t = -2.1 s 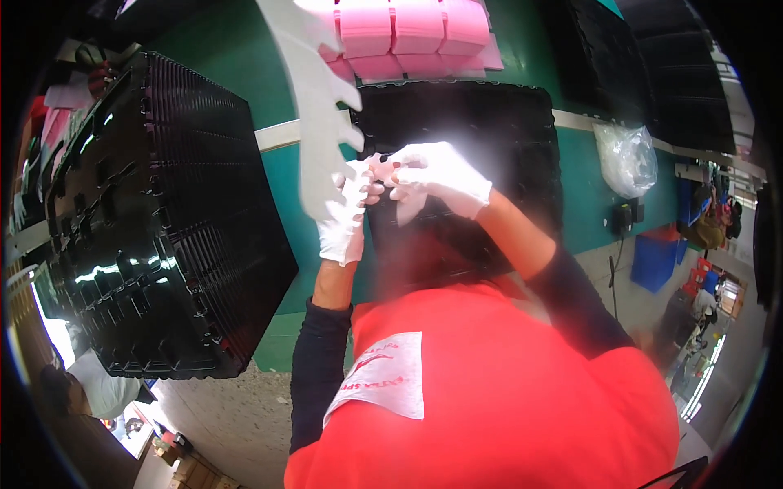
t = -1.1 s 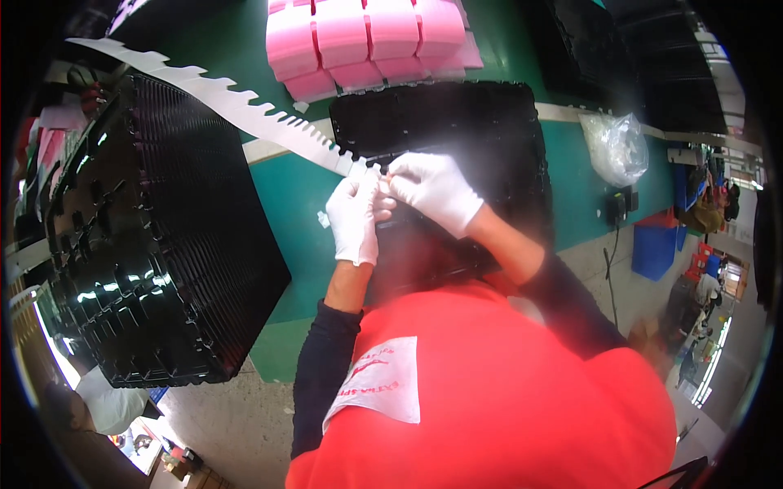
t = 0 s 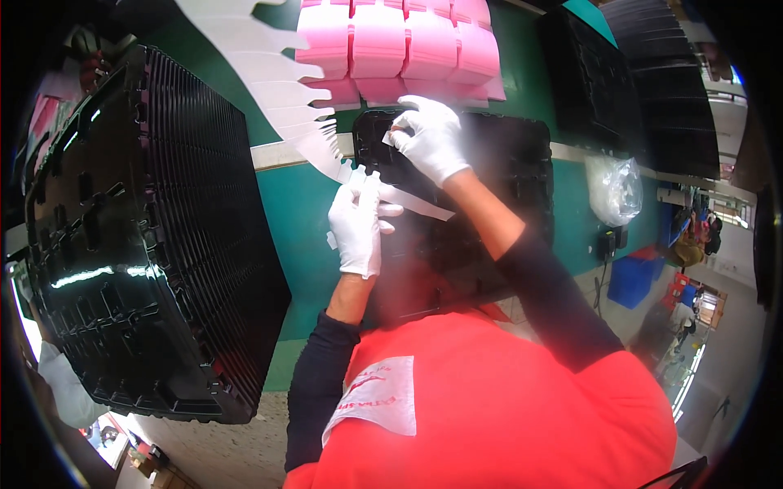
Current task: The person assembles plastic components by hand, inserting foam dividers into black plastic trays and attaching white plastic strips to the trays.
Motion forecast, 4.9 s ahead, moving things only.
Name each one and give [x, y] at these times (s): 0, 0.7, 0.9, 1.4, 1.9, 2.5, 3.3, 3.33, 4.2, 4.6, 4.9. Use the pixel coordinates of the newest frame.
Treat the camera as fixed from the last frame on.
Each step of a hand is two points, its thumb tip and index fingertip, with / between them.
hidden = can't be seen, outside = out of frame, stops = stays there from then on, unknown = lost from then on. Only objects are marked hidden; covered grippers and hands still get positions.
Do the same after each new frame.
long white notched strip: [300, 122] [325, 117] [327, 116] [328, 112] [361, 98] [436, 69] [330, 104] [330, 105] [380, 121] [377, 127] [376, 144]
small white adhesive tab: hidden hidden hidden hidden hidden hidden hidden hidden hidden [513, 159] [516, 140]
left hand: [373, 182]/[368, 171] [375, 178]/[380, 189] [375, 181]/[381, 184] [374, 176]/[377, 179] [399, 165]/[397, 157] [410, 170]/[401, 149] [367, 181]/[371, 175] [371, 182]/[375, 176] [454, 180]/[463, 188] [471, 168]/[476, 175] [486, 180]/[480, 171]
right hand: [393, 133]/[401, 128] [398, 134]/[401, 133] [394, 135]/[399, 130] [405, 145]/[405, 140] [404, 126]/[404, 122] [399, 132]/[397, 125] [418, 142]/[415, 140] [423, 145]/[419, 143] [473, 193]/[475, 190] [521, 162]/[518, 160] [525, 139]/[521, 141]

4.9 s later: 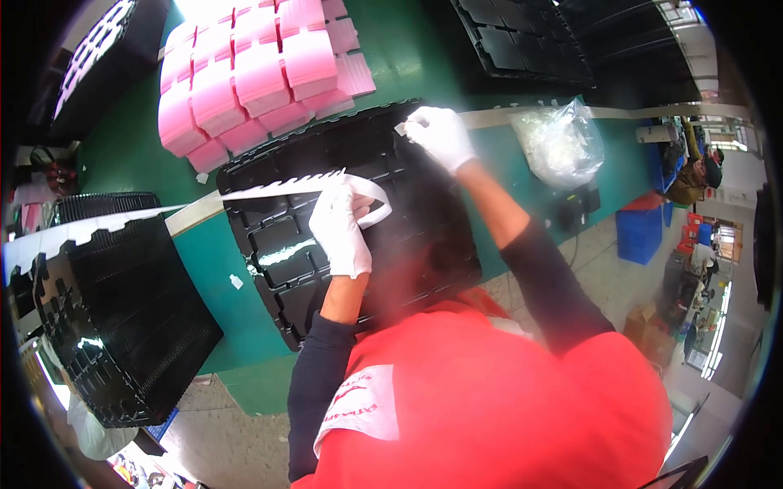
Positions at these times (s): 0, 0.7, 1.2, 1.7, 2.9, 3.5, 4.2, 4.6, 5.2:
long white notched strip: [226, 197] [234, 205] [222, 206] [218, 196] [213, 190] [220, 228] [197, 223] [213, 222] [243, 255]
left hand: [352, 189]/[350, 180] [363, 192]/[360, 183] [346, 207]/[357, 208] [344, 223]/[352, 220] [399, 164]/[395, 160] [401, 166]/[394, 140] [386, 210]/[384, 210] [379, 258]/[375, 250] [292, 312]/[295, 306]
right hand: [409, 123]/[410, 127] [401, 125]/[412, 120] [404, 133]/[406, 131] [429, 178]/[421, 180] [404, 134]/[411, 136] [404, 129]/[412, 135] [359, 196]/[351, 198] [322, 257]/[328, 250] [316, 310]/[313, 300]

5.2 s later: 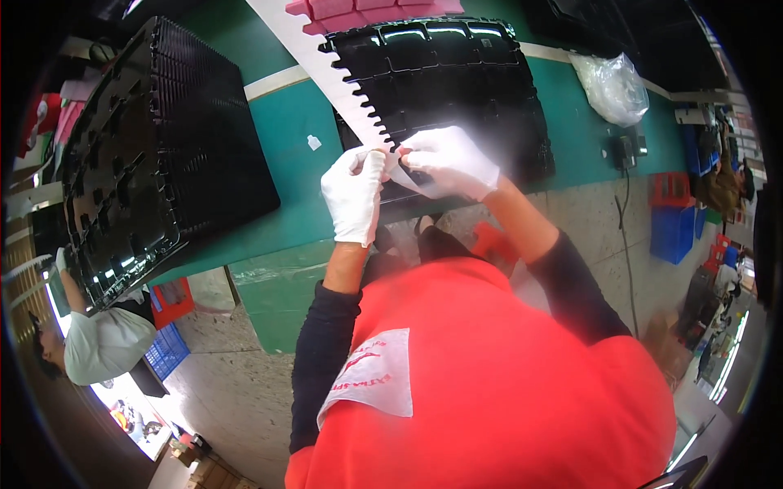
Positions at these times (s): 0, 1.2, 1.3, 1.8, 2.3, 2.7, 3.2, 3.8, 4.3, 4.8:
long white notched strip: [343, 92] [313, 129] [317, 134] [408, 21] outside outside [304, 43] [298, 92] [306, 109] [307, 110]
left hand: [383, 153]/[384, 152] [350, 209]/[335, 202] [362, 210]/[341, 200] [384, 173]/[383, 166] [397, 162]/[395, 157] [388, 171]/[384, 166] [361, 177]/[361, 170] [350, 179]/[352, 176] stops
right hand: [405, 162]/[400, 158] [394, 160]/[397, 158] [393, 158]/[395, 157] [390, 150]/[400, 148] [399, 145]/[412, 148] [395, 145]/[406, 149] [388, 148]/[399, 145] [397, 140]/[402, 141] [385, 156]/[394, 152] [389, 155]/[391, 156]

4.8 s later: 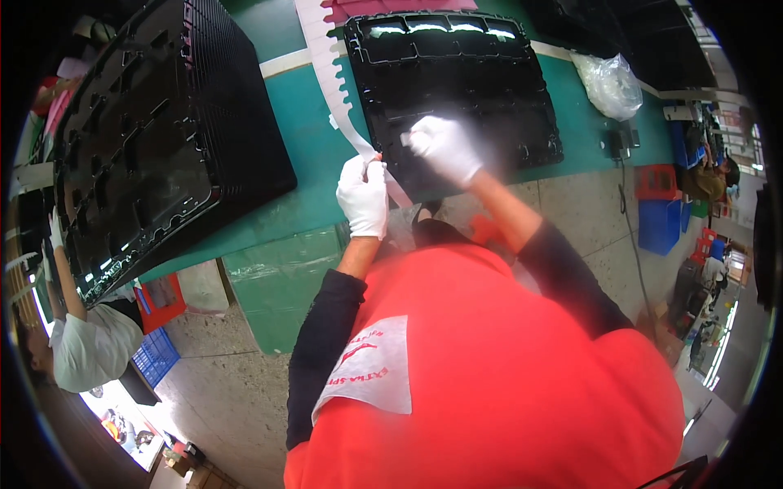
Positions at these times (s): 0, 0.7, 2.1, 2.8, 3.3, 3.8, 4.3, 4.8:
long white notched strip: [330, 88] [339, 82] [371, 101] [347, 111] [305, 109] [319, 108] [408, 104] [398, 100]
small white adhesive tab: [405, 139] [410, 143] [418, 158] [436, 155] [449, 152] [422, 165] hidden hidden
left hand: [373, 160]/[373, 155] [388, 166]/[389, 162] [399, 179]/[399, 172] [398, 194]/[400, 187] [380, 184]/[384, 186] [391, 188]/[395, 191] [424, 199]/[426, 195] [418, 200]/[425, 178]
right hand: [414, 136]/[415, 138] [411, 142]/[419, 146] [418, 158]/[430, 157] [413, 173]/[419, 172] [458, 155]/[452, 156] [433, 162]/[433, 169] [430, 165]/[433, 164] [438, 166]/[437, 164]

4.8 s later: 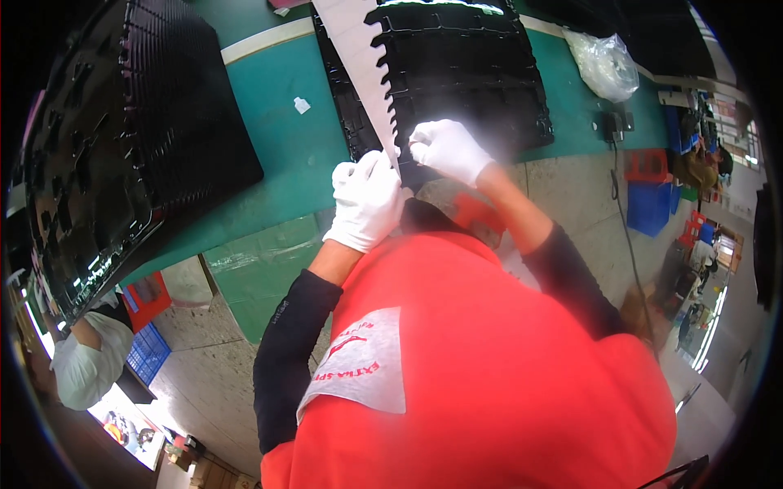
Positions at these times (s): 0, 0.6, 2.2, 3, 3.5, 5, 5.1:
long white notched strip: [368, 79] [323, 93] [268, 101] [303, 63] [358, 34] [359, 42] [354, 41]
small white adhesive tab: hidden [393, 152] [408, 174] hidden hidden hidden hidden
left hand: [393, 186]/[399, 163] [374, 188]/[378, 181] [340, 186]/[342, 181] [403, 185]/[402, 189] [462, 168]/[461, 171] [413, 125]/[417, 129] [409, 127]/[414, 133]
right hand: [415, 149]/[414, 146] [398, 148]/[406, 148] [416, 169]/[418, 175] [465, 135]/[454, 136] [513, 126]/[512, 129] [441, 128]/[439, 126] [437, 133]/[437, 134]

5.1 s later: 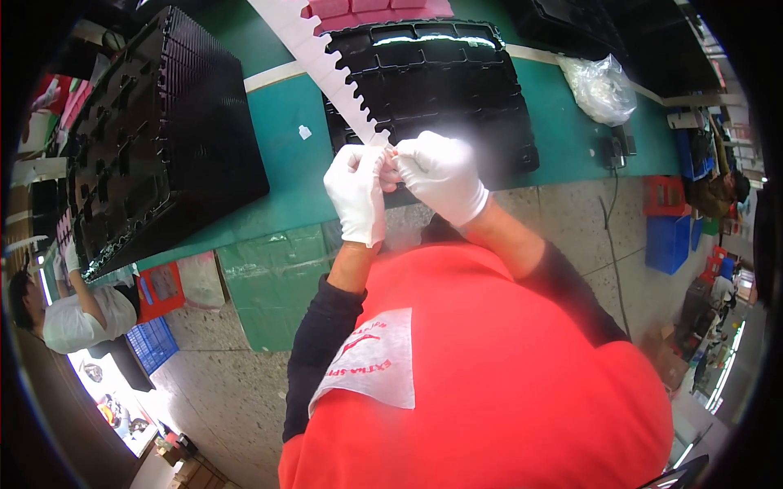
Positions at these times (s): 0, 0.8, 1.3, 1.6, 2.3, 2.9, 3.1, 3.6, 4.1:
long white notched strip: [330, 79] [290, 121] [338, 119] [336, 120] [327, 125] [331, 127] [327, 129] [332, 126] [371, 103]
small white adhesive tab: [383, 137] [381, 172] [383, 173] [382, 173] [382, 178] [390, 175] [393, 174] [402, 171] hidden
left hand: [377, 150]/[383, 155] [308, 176]/[304, 177] [358, 191]/[344, 181] [353, 188]/[350, 188] [345, 190]/[349, 195] [347, 192]/[351, 196] [343, 194]/[348, 198] [347, 189]/[350, 193] [388, 185]/[383, 184]
right hand: [401, 155]/[400, 155] [380, 173]/[383, 172] [388, 164]/[390, 163] [385, 170]/[390, 170] [389, 174]/[390, 176] [391, 170]/[390, 170] [394, 186]/[395, 186] [407, 169]/[408, 170] [403, 174]/[400, 173]

